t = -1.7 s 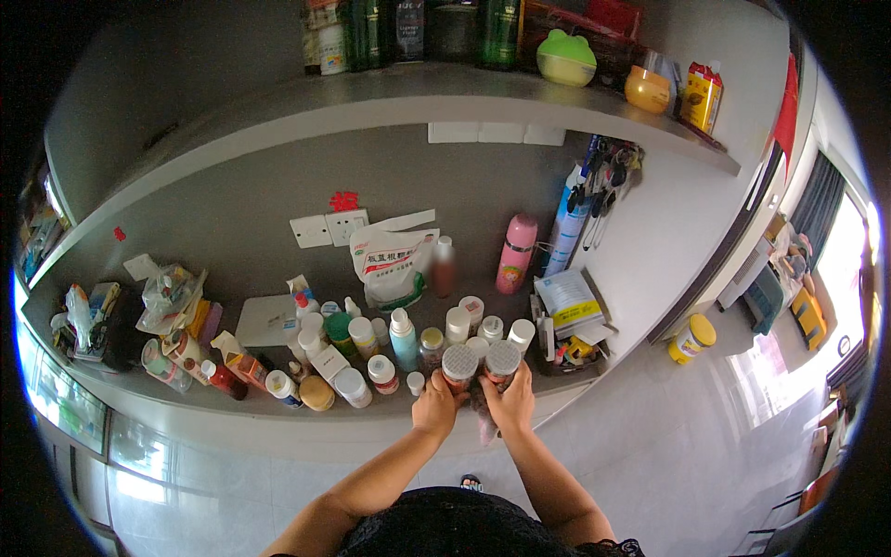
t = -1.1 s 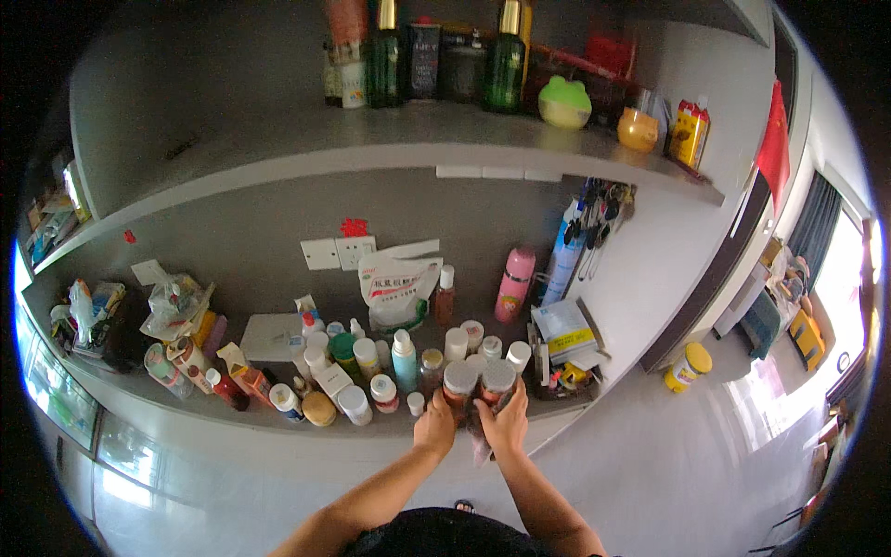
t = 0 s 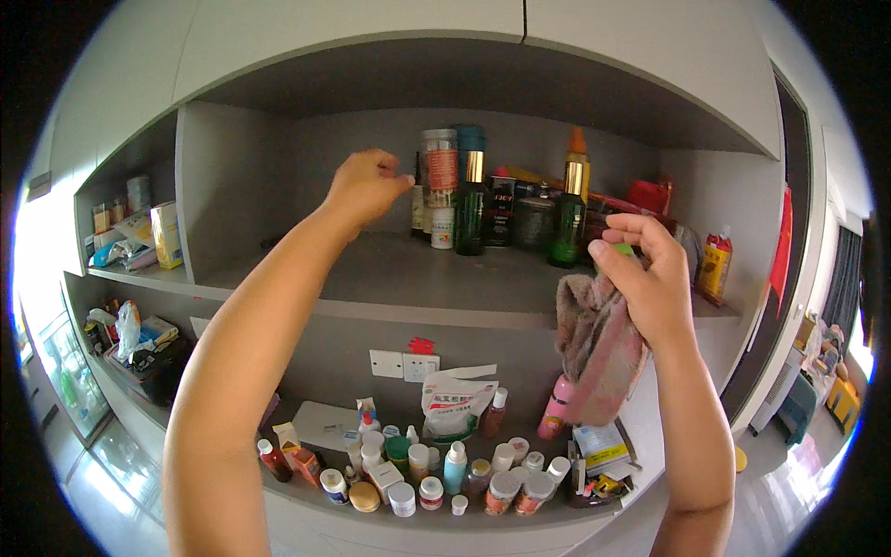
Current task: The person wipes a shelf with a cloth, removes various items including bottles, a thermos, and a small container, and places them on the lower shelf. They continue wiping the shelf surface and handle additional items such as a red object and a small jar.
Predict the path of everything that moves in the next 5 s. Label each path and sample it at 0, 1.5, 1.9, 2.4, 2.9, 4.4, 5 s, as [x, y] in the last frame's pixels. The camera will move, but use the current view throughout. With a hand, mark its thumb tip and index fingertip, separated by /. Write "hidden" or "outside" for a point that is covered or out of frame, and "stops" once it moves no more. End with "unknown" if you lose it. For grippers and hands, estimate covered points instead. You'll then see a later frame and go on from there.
pink-grey cleaning cloth: [599, 348] [508, 268] [633, 375] [583, 543] [539, 537] [518, 541] [506, 552]
clear jar with orange label: [440, 167] [432, 159] [422, 193] [491, 499] [508, 514] [499, 498] [492, 496]
green glass bottle with gold cap: [471, 209] [492, 177] [590, 225] [599, 487] [565, 494] [560, 482] [560, 482]
small white bottle: [458, 504] [458, 504] [458, 504] [458, 504] [458, 504] [458, 504] [426, 511]
left hand: [412, 180]/[393, 168] [445, 178]/[438, 175] [416, 213]/[444, 208] [498, 529]/[482, 491] [510, 532]/[495, 504] [499, 520]/[476, 492] [477, 533]/[477, 524]
right hand: [597, 246]/[611, 225] [477, 206]/[492, 206] [593, 249]/[596, 246] [582, 502]/[598, 481] [548, 504]/[572, 492] [516, 516]/[535, 502] [503, 517]/[543, 494]

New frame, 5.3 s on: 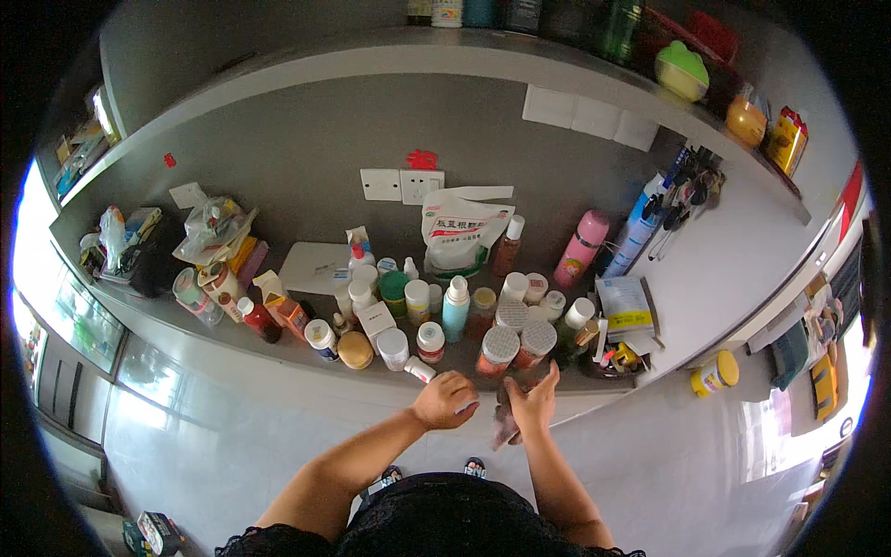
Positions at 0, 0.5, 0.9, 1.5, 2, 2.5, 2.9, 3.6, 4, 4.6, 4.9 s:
pink-grey cleaning cloth: [505, 422] [439, 415] [438, 419] [459, 419] [604, 343] [701, 192] [708, 198] [584, 456] [542, 447] [531, 413] [531, 416]
green glass bottle with gold cap: [621, 28] [621, 28] [621, 28] [621, 28] [621, 28] [612, 27] outside [590, 324] [567, 385] [558, 359] [553, 359]
small white bottle: [420, 369] [411, 376] [421, 379] [457, 367] stops
left hand: [471, 402]/[472, 393] [424, 374]/[403, 378] [433, 379]/[419, 377] [459, 379]/[444, 364] [503, 71]/[497, 34] [645, 33]/[595, 9] [664, 12]/outside [601, 382]/[601, 314] [549, 418]/[543, 368] [525, 409]/[518, 377] [525, 408]/[520, 376]
right hand: [509, 381]/[554, 362] [436, 381]/[441, 368] [439, 392]/[443, 373] [462, 393]/[472, 371] [638, 279]/[657, 254] [740, 125]/[749, 112] [736, 103]/[744, 85] [578, 391]/[616, 318] [553, 399]/[581, 377] [540, 374]/[570, 363] [537, 379]/[563, 372]

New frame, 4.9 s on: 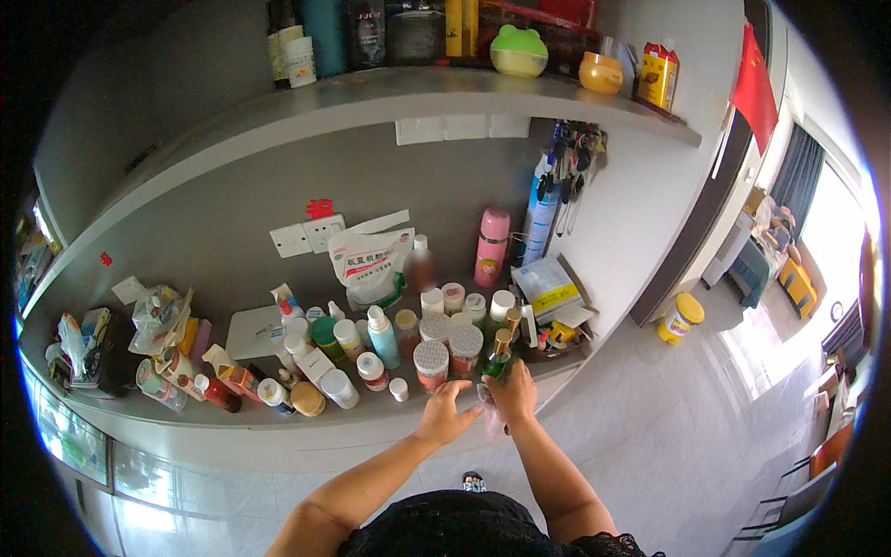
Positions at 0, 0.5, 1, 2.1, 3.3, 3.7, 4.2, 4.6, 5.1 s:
pink-grey cleaning cloth: [493, 415] [499, 416] [626, 138] [695, 206] [482, 385] [541, 357] [580, 55] [510, 51] [499, 47]
green frog-shaped container: [518, 52] [518, 52] [518, 52] [596, 30] [441, 318] [433, 320] stops
small round orange jar: [600, 72] [600, 72] hidden [669, 78] [469, 322] stops
tall yellow spray bottle: [462, 28] [462, 28] [462, 28] [462, 28] [462, 28] [462, 28] [462, 28] outside outside
left hand: [480, 410]/[467, 381] [471, 406]/[461, 377] [435, 33]/[424, 9] [621, 99]/[557, 37] [445, 342]/[426, 295] [380, 312]/[355, 246] outside [328, 22]/[304, 20] [329, 66]/[298, 67]
right hand: [486, 380]/[511, 365] [494, 377]/[512, 359] [568, 21]/[578, 5] [665, 107]/[661, 66] [468, 340]/[486, 295] [528, 292]/[551, 218] outside outside outside

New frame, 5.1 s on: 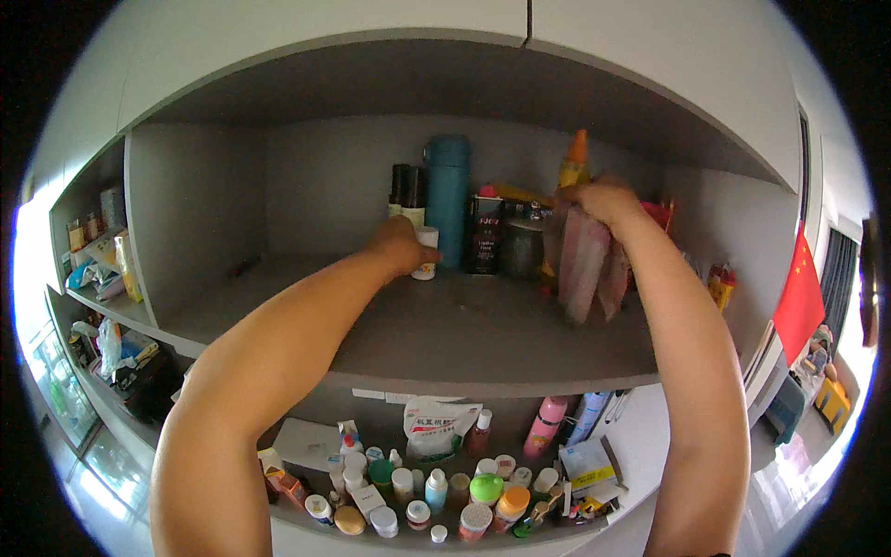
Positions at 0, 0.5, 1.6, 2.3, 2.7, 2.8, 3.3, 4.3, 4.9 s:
pink-grey cleaning cloth: [588, 265] [680, 345] outside outside outside outside outside [442, 302] [420, 296]
white pill bottle with colorful label: [425, 252] [474, 265] [396, 531] [398, 533] [402, 528] [402, 528] [399, 529] [391, 531] [391, 531]
tall yellow spray bottle: [571, 188] [622, 259] [418, 522] [411, 519] stops
dark spray bottle with cream label: [397, 195] [397, 195] [397, 195] [397, 195] [397, 195] [397, 195] [397, 195] [409, 215] [410, 199]
dark spray bottle with cream label: [414, 199] [414, 199] [414, 199] [414, 199] [414, 199] [414, 199] [414, 199] [426, 214] [426, 198]
left hand: [439, 256]/[409, 242] [494, 274]/[469, 253] [402, 540]/[385, 526] [400, 543]/[383, 526] [401, 542]/[387, 534] [401, 541]/[387, 534] [388, 520]/[376, 509] [413, 177]/[384, 176] [396, 226]/[406, 218]
right hand: [563, 186]/[582, 189] [664, 217]/[643, 221] [412, 530]/[433, 516] [416, 541]/[430, 529] [411, 545]/[418, 541] [411, 545]/[419, 541] [427, 530]/[429, 520] [410, 228]/[433, 220] [399, 224]/[416, 226]

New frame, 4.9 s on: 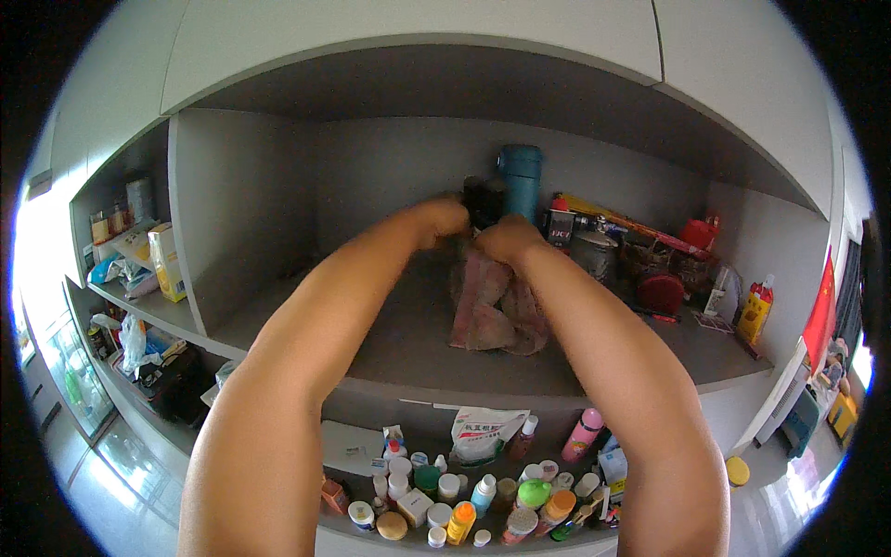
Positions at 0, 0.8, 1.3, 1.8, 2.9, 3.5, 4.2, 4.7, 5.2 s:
pink-grey cleaning cloth: [494, 306] [639, 529] outside outside outside [300, 539] [300, 533] [308, 539] [313, 536]
dark spray bottle with cream label: [472, 206] [523, 341] [495, 502] [469, 556] [327, 513] [270, 487] [277, 479] [288, 481] [294, 482]
dark spray bottle with cream label: [491, 206] [587, 355] [527, 510] outside [358, 517] [292, 497] [289, 485] [302, 486] [307, 483]
left hand: [467, 234]/[475, 226] [556, 428]/[558, 354] [497, 521]/[506, 504] [453, 554]/[482, 551] [330, 526]/[317, 506] [278, 496]/[264, 480] [285, 494]/[270, 474] [300, 503]/[278, 481] [303, 502]/[283, 487]
right hand: [479, 234]/[491, 235] [589, 456]/[564, 387] [522, 541]/[516, 512] outside [350, 534]/[363, 519] [286, 507]/[297, 492] [287, 502]/[296, 473] [301, 512]/[302, 502] [307, 509]/[310, 497]

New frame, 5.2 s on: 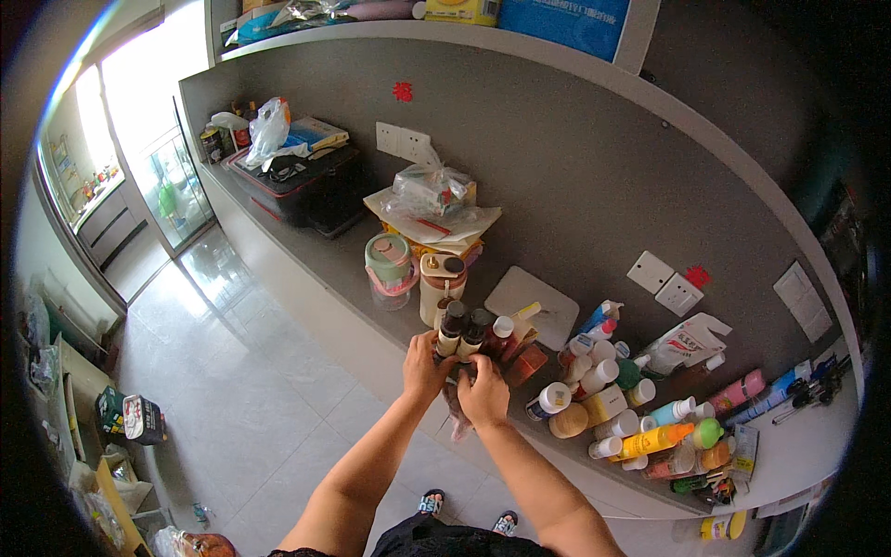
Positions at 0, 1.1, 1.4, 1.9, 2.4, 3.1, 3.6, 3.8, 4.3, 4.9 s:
pink-grey cleaning cloth: [457, 408] hidden [836, 297] [817, 278] [840, 272] [789, 504] [497, 463] [384, 387] [325, 319] [329, 300]
teal thermos: [811, 179] [811, 179] [818, 169] [802, 163] [826, 170] [772, 373] [451, 344] [359, 296] [329, 259] [356, 238]
black can with red cap: [825, 215] [825, 215] [825, 215] [832, 205] [854, 200] [820, 415] [492, 389] [388, 325] [342, 269] [363, 256]
left hand: [454, 358]/[436, 335] [859, 250]/[857, 201] [846, 179]/[821, 137] [832, 192]/[804, 151] unknown

